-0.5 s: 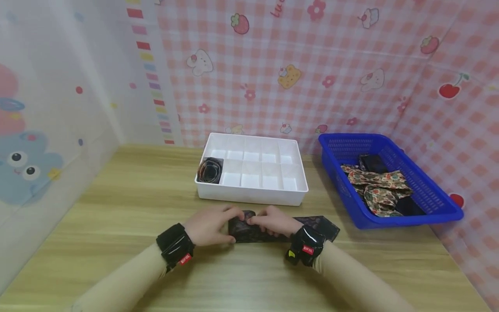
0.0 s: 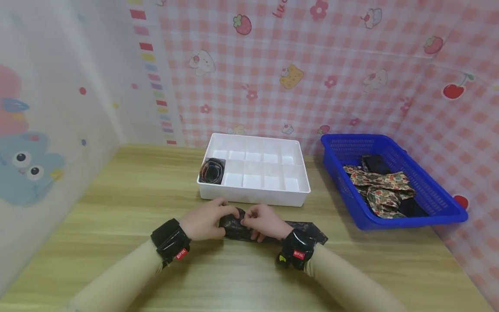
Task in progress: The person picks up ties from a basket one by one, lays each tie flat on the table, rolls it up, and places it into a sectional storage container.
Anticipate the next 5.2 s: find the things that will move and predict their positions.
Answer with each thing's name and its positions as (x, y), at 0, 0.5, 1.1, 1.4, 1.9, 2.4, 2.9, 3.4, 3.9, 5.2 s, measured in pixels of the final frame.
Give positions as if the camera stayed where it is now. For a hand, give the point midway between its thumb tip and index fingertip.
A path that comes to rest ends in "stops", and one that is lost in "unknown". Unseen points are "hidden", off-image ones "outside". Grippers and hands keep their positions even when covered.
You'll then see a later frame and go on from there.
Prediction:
dark paisley tie: (235, 227) (241, 230) (237, 226) (252, 232) (253, 227) (249, 228) (238, 225) (260, 225) (276, 228) (257, 238)
left hand: (231, 221) (242, 220) (240, 221) (255, 218) (245, 225) (243, 227) (237, 221) (257, 222) (269, 223) (255, 235)
right hand: (243, 221) (243, 221) (243, 225) (251, 223) (262, 225) (257, 224) (243, 218) (264, 220) (279, 222) (271, 231)

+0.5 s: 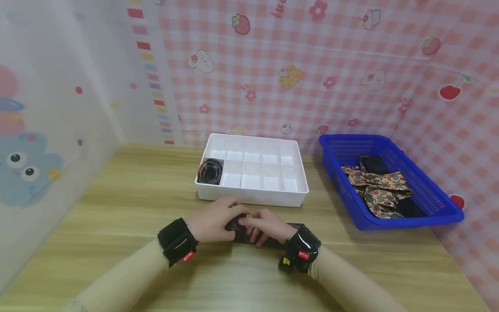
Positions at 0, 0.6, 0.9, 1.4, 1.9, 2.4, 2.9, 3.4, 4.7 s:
dark paisley tie: (240, 231) (235, 227) (251, 233) (252, 228) (248, 229) (237, 226) (259, 226) (274, 228) (255, 238)
left hand: (241, 220) (239, 221) (254, 219) (244, 225) (241, 227) (235, 221) (255, 222) (268, 223) (253, 235)
right hand: (242, 221) (242, 225) (249, 223) (261, 225) (255, 224) (242, 218) (262, 220) (278, 222) (270, 231)

